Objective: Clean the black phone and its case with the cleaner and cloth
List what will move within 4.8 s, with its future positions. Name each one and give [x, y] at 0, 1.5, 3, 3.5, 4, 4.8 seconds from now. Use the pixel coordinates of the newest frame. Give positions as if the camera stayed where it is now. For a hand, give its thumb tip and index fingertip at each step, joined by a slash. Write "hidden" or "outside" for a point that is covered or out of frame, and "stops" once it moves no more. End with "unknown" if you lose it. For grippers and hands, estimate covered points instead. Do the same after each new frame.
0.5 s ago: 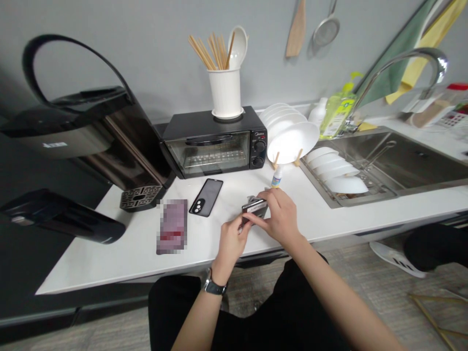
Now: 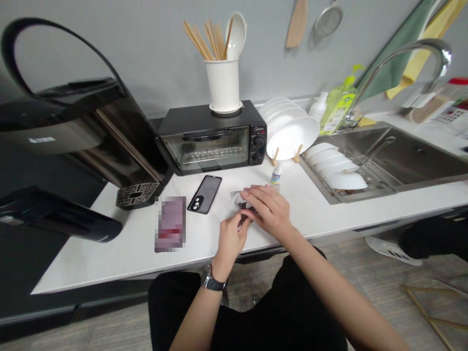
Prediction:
black phone: [249, 207] [249, 211] [260, 212] stops
gray cleaning cloth: [244, 198] [238, 204] [269, 204] [276, 204] [267, 210] [259, 210]
right hand: [245, 210]/[241, 199] [241, 208]/[237, 209] [256, 213]/[261, 206] [267, 207]/[272, 203] [255, 220]/[259, 209] [262, 211]/[254, 202]

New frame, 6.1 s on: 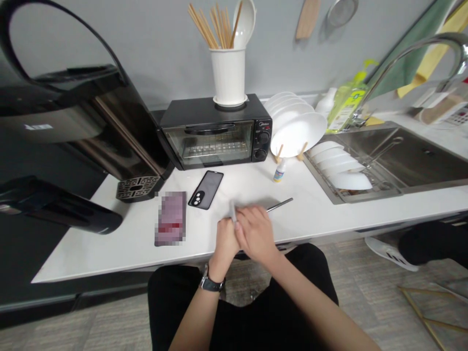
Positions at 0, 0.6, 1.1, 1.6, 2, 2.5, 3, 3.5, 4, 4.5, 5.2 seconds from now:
black phone: [267, 211] [264, 212] [264, 207] [259, 211] [262, 210] [262, 211] [260, 211] [254, 214] [254, 212] [250, 205] [245, 208]
gray cleaning cloth: [238, 212] [247, 206] [255, 201] [248, 208] [272, 200] [269, 204] [265, 205] [261, 203] [260, 203] [246, 206] [241, 206]
left hand: [243, 221]/[247, 224] [241, 222]/[245, 228] [242, 219]/[248, 222] [246, 218]/[249, 221] [251, 217]/[253, 214] [251, 218]/[253, 216] [249, 219]/[253, 218] [245, 219]/[248, 221] [263, 215]/[260, 209] [250, 207]/[252, 215] [243, 214]/[246, 220]
right hand: [242, 218]/[237, 213] [233, 224]/[227, 214] [238, 217]/[233, 201] [248, 210]/[244, 210] [268, 198]/[266, 204] [267, 199]/[263, 200] [265, 203]/[261, 202] [258, 210]/[254, 209] [276, 205]/[266, 220] [242, 206]/[244, 201] [240, 202]/[246, 205]

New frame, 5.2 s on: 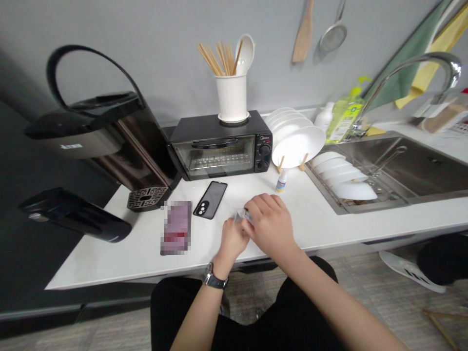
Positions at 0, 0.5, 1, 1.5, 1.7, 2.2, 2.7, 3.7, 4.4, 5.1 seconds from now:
black phone: [249, 217] [252, 215] [252, 219] [252, 217] [249, 220] [264, 220] [267, 221] [268, 229] stops
gray cleaning cloth: [244, 215] [248, 210] [249, 212] [254, 211] [243, 214] [286, 207] [282, 213] [269, 221] [253, 228] [281, 221]
left hand: [246, 224]/[249, 229] [246, 224]/[250, 230] [250, 223]/[252, 228] [250, 224]/[253, 228] [249, 226]/[251, 228] [263, 227]/[258, 230] [259, 228]/[255, 237] [250, 249]/[246, 212] [248, 250]/[239, 209] [253, 249]/[241, 209]
right hand: [243, 211]/[248, 215] [247, 205]/[249, 205] [244, 207]/[249, 209] [245, 208]/[253, 208] [245, 215]/[240, 215] [285, 200]/[281, 207] [270, 218]/[270, 208] [251, 239]/[255, 217] [244, 269]/[241, 240] [269, 242]/[270, 218]

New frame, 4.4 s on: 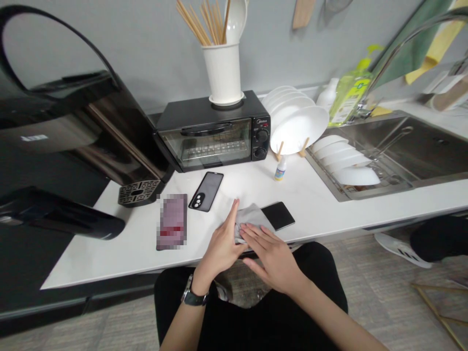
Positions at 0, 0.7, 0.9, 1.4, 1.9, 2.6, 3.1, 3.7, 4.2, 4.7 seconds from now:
gray cleaning cloth: [251, 220] [280, 211] [252, 219] [253, 219] [254, 218] [278, 209] [271, 207] [254, 219] [260, 220] [287, 205]
right hand: [242, 262]/[239, 233] [268, 234]/[269, 209] [231, 260]/[237, 224] [235, 260]/[239, 225] [235, 263]/[238, 228] [268, 229]/[267, 208] [258, 233]/[262, 208] [240, 262]/[240, 229] [255, 248]/[252, 221] [276, 231]/[279, 206]

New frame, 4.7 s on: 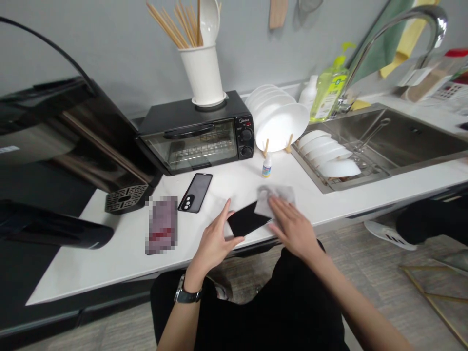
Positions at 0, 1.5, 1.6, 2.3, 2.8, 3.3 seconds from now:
black phone: [252, 215] [269, 223] [268, 223] [231, 217] [234, 215] [231, 208]
gray cleaning cloth: [273, 200] [286, 195] stops
dark translucent phone case: [195, 193] [223, 214] [231, 217] [227, 218] [234, 216] [231, 209]
left hand: [241, 237]/[228, 200] [208, 213]/[201, 200] [208, 210]/[200, 194] [217, 205]/[215, 195] [228, 201]/[229, 199] [223, 201]/[222, 192]
right hand: [264, 226]/[266, 202] [274, 237]/[272, 208] [273, 239]/[269, 210] [241, 221]/[242, 196] [242, 218]/[238, 207] [242, 232]/[240, 210]

